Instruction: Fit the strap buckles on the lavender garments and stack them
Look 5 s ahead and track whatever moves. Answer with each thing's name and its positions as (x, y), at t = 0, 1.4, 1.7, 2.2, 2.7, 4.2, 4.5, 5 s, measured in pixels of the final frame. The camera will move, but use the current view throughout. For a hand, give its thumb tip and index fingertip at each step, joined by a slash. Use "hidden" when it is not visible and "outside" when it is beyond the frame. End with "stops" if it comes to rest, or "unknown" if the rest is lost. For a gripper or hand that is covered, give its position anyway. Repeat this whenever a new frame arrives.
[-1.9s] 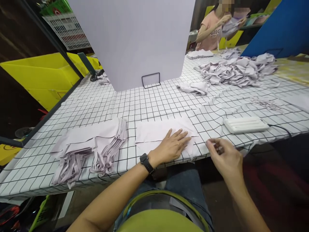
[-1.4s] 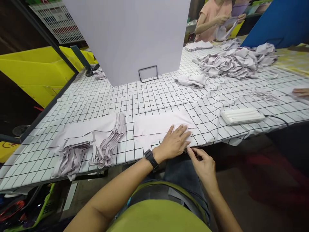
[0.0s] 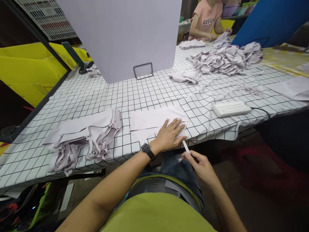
left hand: (187, 138)/(185, 125) (185, 153)/(188, 151) (184, 150)/(184, 150) (184, 150)/(184, 151) (174, 151)/(177, 154) (170, 119)/(172, 122) (171, 119)/(172, 123) (170, 121)/(171, 125)
right hand: (184, 153)/(182, 159) (185, 146)/(179, 148) (183, 146)/(178, 148) (182, 144)/(176, 147) (185, 155)/(180, 153) (174, 117)/(176, 124) (174, 115)/(177, 121) (172, 116)/(175, 122)

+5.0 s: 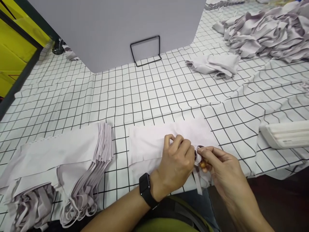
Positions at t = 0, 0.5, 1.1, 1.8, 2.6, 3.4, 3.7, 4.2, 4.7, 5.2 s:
lavender strappy garment: (168, 139) (170, 139) (177, 140) (170, 154) (174, 148) (176, 144) (177, 143) stops
left hand: (190, 150)/(190, 156) (186, 158)/(188, 159) (151, 186)/(153, 180) (148, 189)/(152, 185) (163, 229)/(162, 231) (154, 177)/(158, 177) (155, 158)/(158, 158) (155, 157)/(158, 159) (156, 157)/(158, 164) (155, 158)/(156, 166)
right hand: (196, 148)/(199, 154) (200, 168)/(202, 174) (148, 212)/(150, 209) outside (163, 224)/(159, 215) (160, 191)/(163, 193) (163, 172)/(167, 175) (159, 155)/(163, 163) (158, 154)/(162, 164) (155, 157)/(166, 170)

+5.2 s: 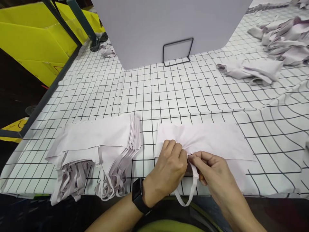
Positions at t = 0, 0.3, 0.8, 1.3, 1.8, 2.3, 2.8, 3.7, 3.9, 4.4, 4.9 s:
lavender strappy garment: (203, 146) (204, 147) (199, 149) (202, 149) (209, 154) hidden hidden (86, 142) stops
lavender strappy garment: (251, 70) (251, 70) (251, 70) (251, 70) (251, 70) (251, 70) (251, 70) (251, 70) (265, 65) (241, 104) (208, 140)
left hand: (183, 155)/(183, 163) (182, 156)/(183, 165) (167, 161)/(176, 159) (161, 129)/(160, 122) (162, 131)/(163, 122) (123, 102)/(126, 82) unknown
right hand: (185, 154)/(195, 168) (184, 156)/(196, 169) (211, 150)/(213, 165) (240, 124)/(243, 124) (263, 136)/(266, 124) unknown

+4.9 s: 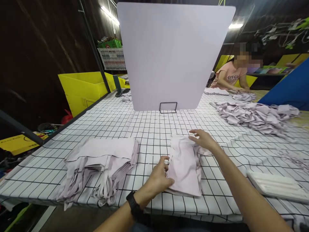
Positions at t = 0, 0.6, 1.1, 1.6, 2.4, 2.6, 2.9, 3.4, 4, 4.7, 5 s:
lavender strappy garment: (184, 164) (181, 132) (185, 128) (191, 121) (207, 110) (208, 113) (207, 119) (209, 164) (188, 150) (189, 134) (186, 132)
lavender strappy garment: hidden (199, 138) (196, 136) (192, 135) stops
left hand: (173, 183)/(170, 160) (159, 133)/(162, 127) (167, 127)/(166, 124) (168, 117)/(168, 115) (162, 98)/(162, 96) (160, 97)/(160, 96) (162, 101)/(161, 99) (170, 141)/(163, 145) (161, 140)/(161, 143) (164, 129)/(164, 129) (165, 127)/(166, 127)
right hand: (188, 137)/(187, 134) (196, 123)/(197, 122) (198, 121)/(199, 122) (209, 115)/(212, 117) unknown

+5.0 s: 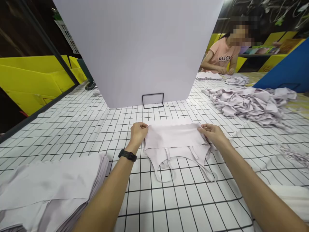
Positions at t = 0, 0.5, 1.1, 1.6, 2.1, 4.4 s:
lavender strappy garment: (175, 140) (174, 138) (179, 138) (179, 132) (180, 129) outside
left hand: (148, 129)/(149, 129) (149, 128)/(150, 128) (149, 129)/(150, 127) (149, 123)/(150, 122) (149, 118)/(149, 117) unknown
right hand: (195, 129)/(200, 130) (195, 128)/(198, 129) (197, 127)/(200, 127) (203, 121)/(205, 122) (209, 117)/(212, 118) (87, 211)/(99, 206)

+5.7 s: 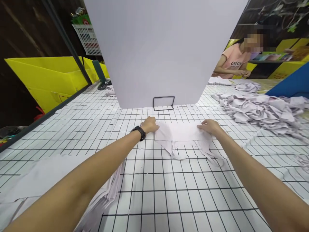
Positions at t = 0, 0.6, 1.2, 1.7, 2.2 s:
lavender strappy garment: (182, 133) (199, 122) (211, 86) (240, 229) (196, 193)
left hand: (157, 129)/(156, 125) (158, 112)/(158, 109) (140, 67)/(139, 64) (150, 162)/(151, 157) (154, 159)/(156, 157)
right hand: (200, 119)/(202, 122) (221, 110)/(230, 110) (268, 60)/(276, 62) (260, 157)/(271, 163) (196, 213)/(185, 195)

